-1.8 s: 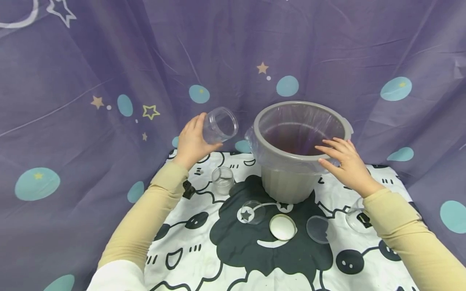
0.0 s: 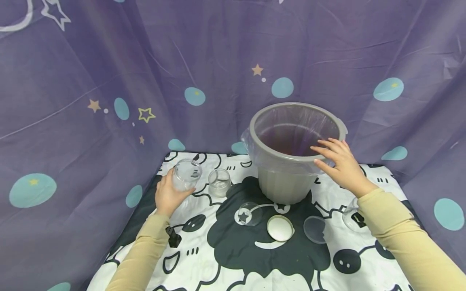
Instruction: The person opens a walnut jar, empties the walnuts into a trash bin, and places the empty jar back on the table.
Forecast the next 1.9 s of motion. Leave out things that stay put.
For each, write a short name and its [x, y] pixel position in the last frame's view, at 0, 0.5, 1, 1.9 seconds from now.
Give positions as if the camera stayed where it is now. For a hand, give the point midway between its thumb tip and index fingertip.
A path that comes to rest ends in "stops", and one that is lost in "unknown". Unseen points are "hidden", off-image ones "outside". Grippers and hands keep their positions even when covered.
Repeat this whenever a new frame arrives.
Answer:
clear plastic jar: [186, 178] [185, 183] [182, 186] [176, 192]
left hand: [179, 179] [180, 185] [177, 188] [170, 192]

